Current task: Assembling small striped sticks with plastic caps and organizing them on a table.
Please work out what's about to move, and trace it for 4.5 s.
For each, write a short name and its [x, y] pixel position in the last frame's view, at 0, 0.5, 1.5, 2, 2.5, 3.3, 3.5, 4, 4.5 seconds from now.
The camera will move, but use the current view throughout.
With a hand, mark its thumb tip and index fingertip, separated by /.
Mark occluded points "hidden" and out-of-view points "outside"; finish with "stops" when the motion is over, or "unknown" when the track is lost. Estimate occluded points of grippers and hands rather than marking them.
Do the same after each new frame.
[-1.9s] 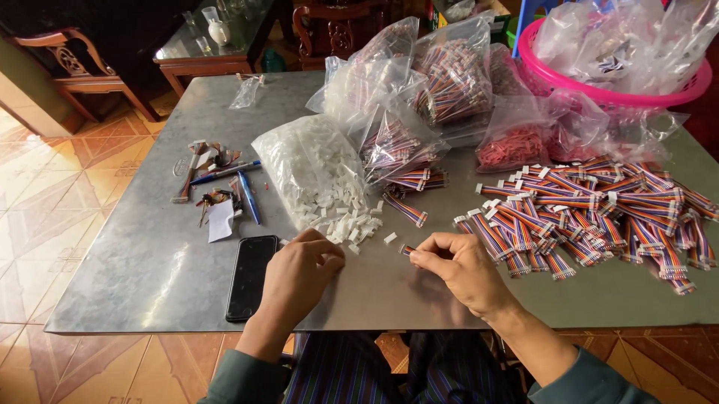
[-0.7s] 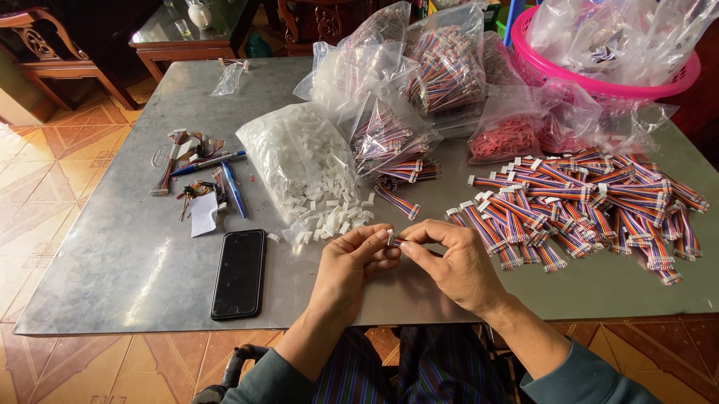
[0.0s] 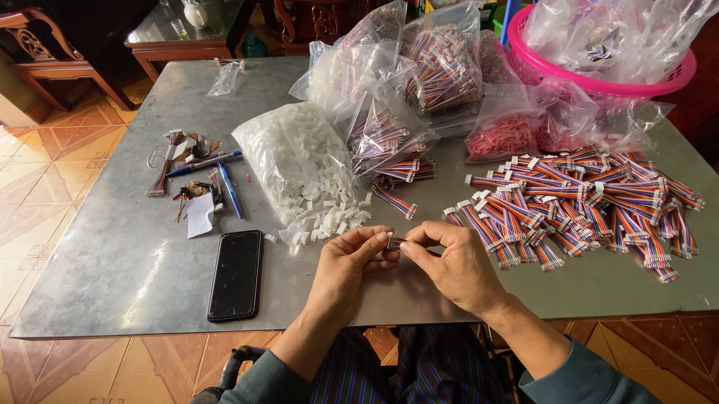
left hand: [386, 235]/[390, 233] [386, 236]/[391, 234] [393, 248]/[393, 235] [396, 254]/[396, 240] [393, 254]/[394, 241] [391, 254]/[393, 241] [391, 250]/[393, 240] [383, 236]/[391, 239] [390, 240]/[396, 255]
right hand: [403, 244]/[405, 256] [406, 243]/[409, 258] [403, 249]/[412, 263] [412, 253]/[413, 266] [406, 247]/[404, 254] [401, 257]/[404, 265] [398, 258]/[401, 265] [403, 245]/[402, 251] [399, 248]/[399, 258]

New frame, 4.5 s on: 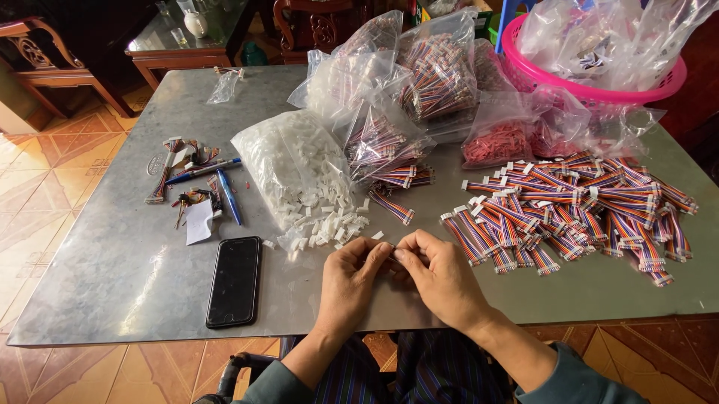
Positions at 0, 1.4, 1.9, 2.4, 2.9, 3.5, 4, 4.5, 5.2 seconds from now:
striped ribbon cable: [404, 255] [398, 259] [422, 245] [445, 230] stops
striped ribbon cable: [390, 206] [390, 206] [388, 216] [389, 238] [399, 257] [406, 268] [408, 275] [404, 284] [412, 288]
left hand: [387, 245]/[393, 260] [390, 245]/[377, 269] [388, 249]/[390, 248] [401, 261]/[402, 266] [406, 282]/[403, 289] [410, 292]/[406, 305] [400, 263]/[399, 263] [397, 260]/[391, 264] [400, 261]/[393, 269]
right hand: [396, 253]/[397, 263] [393, 261]/[389, 267] [405, 215]/[403, 211] [396, 250]/[394, 248] [392, 265]/[395, 271] [396, 263]/[405, 277] [395, 264]/[398, 270] [391, 269]/[395, 283] [397, 273]/[406, 289]

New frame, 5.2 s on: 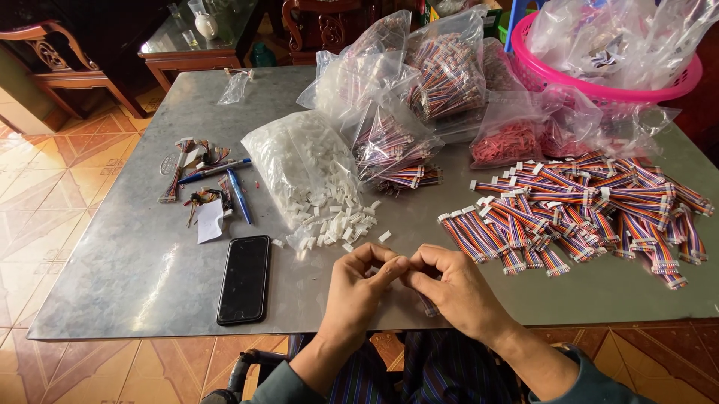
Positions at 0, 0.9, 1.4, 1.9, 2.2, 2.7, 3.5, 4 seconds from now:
striped ribbon cable: [418, 286] [425, 246] [422, 245] [425, 241] [422, 245] [423, 246] [427, 255] [425, 257]
small white plastic connector: hidden hidden hidden [396, 237] [401, 240] [404, 242] [409, 250] [409, 254]
left hand: [406, 260]/[399, 268] [388, 243]/[387, 239] [402, 250]/[400, 244] [398, 237]/[401, 235] [398, 237]/[403, 230] [399, 238]/[405, 232] [407, 245]/[411, 239] [407, 259]/[409, 244]
right hand: [402, 271]/[412, 288] [416, 244]/[416, 251] [416, 243]/[416, 254] [420, 239]/[418, 250] [413, 243]/[415, 252] [416, 245]/[416, 255] [421, 251]/[422, 265] [422, 259]/[424, 270]

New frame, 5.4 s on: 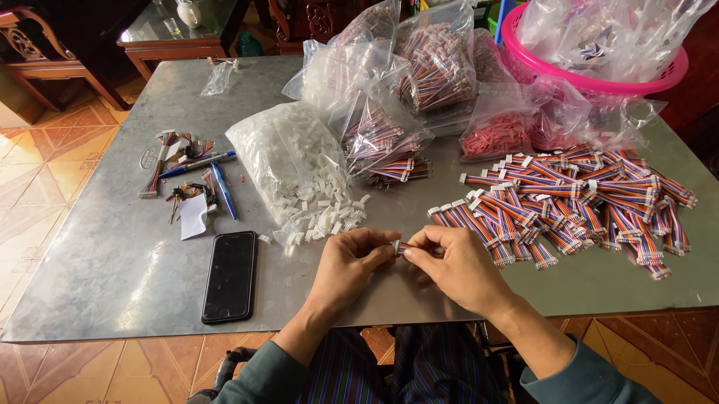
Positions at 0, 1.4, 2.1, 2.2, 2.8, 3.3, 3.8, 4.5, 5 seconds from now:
striped ribbon cable: [413, 249] [411, 249] [470, 211] [469, 210] [466, 203] stops
striped ribbon cable: hidden [391, 173] [391, 173] [391, 173] [392, 195] [387, 237] [395, 262] [405, 279] [404, 281]
small white plastic connector: [397, 247] hidden hidden hidden hidden [460, 184] stops
left hand: [392, 249]/[396, 236] [393, 238]/[393, 258] [382, 229]/[391, 228] [392, 238]/[398, 238] [393, 235]/[396, 233] [395, 257]/[398, 269] [404, 286]/[403, 296] [409, 262]/[394, 253] [399, 252]/[396, 259]
right hand: [404, 254]/[405, 260] [402, 244]/[403, 261] [448, 211]/[454, 218] [452, 193]/[458, 180] [405, 209]/[411, 205] [394, 257]/[387, 243] [389, 268]/[390, 271] [394, 262]/[391, 270] [393, 262]/[395, 274]

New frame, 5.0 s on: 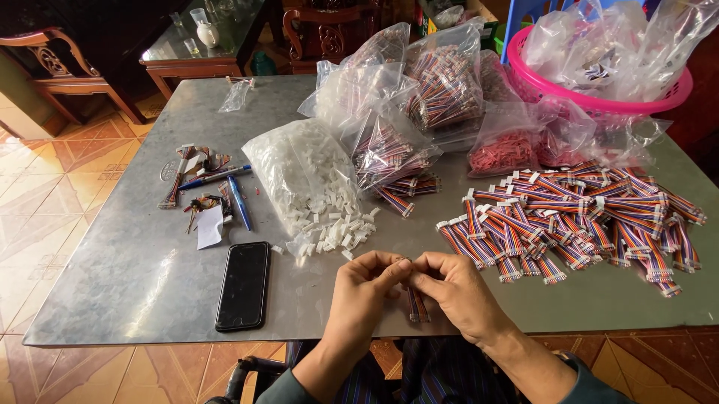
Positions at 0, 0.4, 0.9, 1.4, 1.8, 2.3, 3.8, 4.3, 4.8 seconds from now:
striped ribbon cable: [413, 292] [414, 296] [417, 296] [420, 298] [424, 299] [425, 299] [417, 278] [425, 261] [424, 263]
left hand: [408, 264]/[405, 270] [407, 265]/[403, 273] [411, 268]/[404, 270] [406, 270]/[401, 272] [408, 269]/[403, 272] [412, 271]/[410, 273] [402, 263]/[391, 277] [342, 264]/[345, 254] [354, 258]/[348, 252]
right hand: [402, 273]/[405, 285] [401, 277]/[399, 288] [405, 278]/[406, 289] [404, 279]/[408, 292] [403, 281]/[407, 292] [408, 281]/[421, 295] [405, 272]/[397, 276] [415, 259]/[416, 272] [412, 261]/[416, 275]

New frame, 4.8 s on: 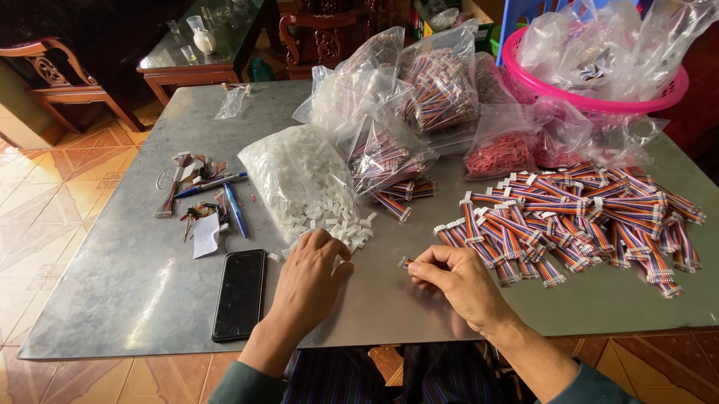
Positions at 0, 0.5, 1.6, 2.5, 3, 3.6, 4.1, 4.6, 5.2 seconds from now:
small white plastic connector: hidden [383, 260] [394, 256] [397, 262] stops
left hand: [351, 265]/[345, 258] [388, 266]/[390, 259] [388, 254]/[396, 246] [392, 258]/[400, 255] [394, 260]/[401, 255] [401, 270]/[402, 257] [398, 273]/[401, 259] stops
right hand: [409, 266]/[412, 281] [415, 260]/[420, 276] [405, 259]/[403, 268] [407, 266]/[414, 281] [407, 265]/[414, 282] [411, 270]/[416, 282] [416, 265]/[413, 279] [411, 267]/[410, 276] [408, 274]/[413, 282]

